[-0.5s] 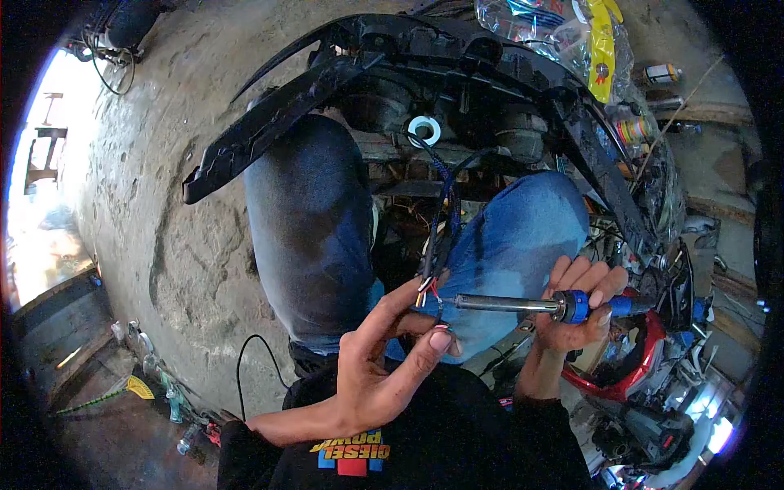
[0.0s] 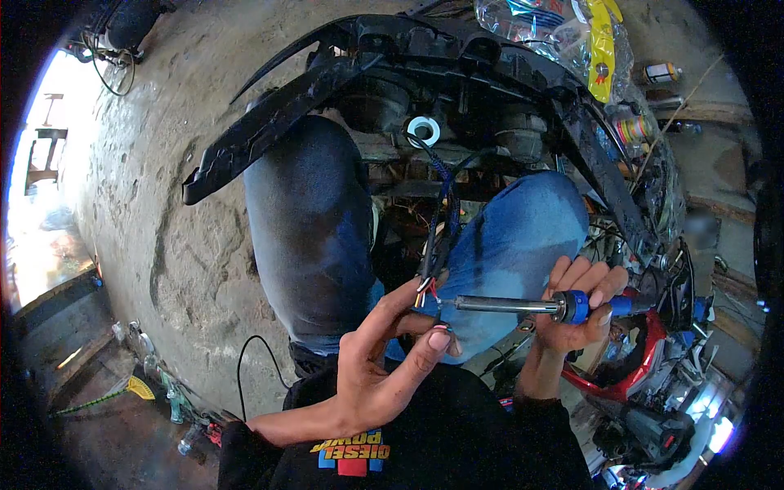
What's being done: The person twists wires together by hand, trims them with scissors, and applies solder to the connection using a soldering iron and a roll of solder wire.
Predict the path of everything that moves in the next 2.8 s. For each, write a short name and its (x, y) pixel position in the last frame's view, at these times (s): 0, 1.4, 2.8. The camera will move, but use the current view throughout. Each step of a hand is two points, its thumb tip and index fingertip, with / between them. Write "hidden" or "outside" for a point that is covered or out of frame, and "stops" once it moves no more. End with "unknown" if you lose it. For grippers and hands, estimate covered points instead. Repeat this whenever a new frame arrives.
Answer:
blue-handled soldering iron: (557, 306) (567, 340) (528, 358)
black and blue sleeved wire bundle: (440, 233) (426, 224) (438, 237)
left hand: (439, 336)/(424, 279) (367, 277)/(398, 277) (411, 289)/(428, 288)
right hand: (605, 314)/(595, 300) (596, 355)/(592, 327) (543, 384)/(564, 352)

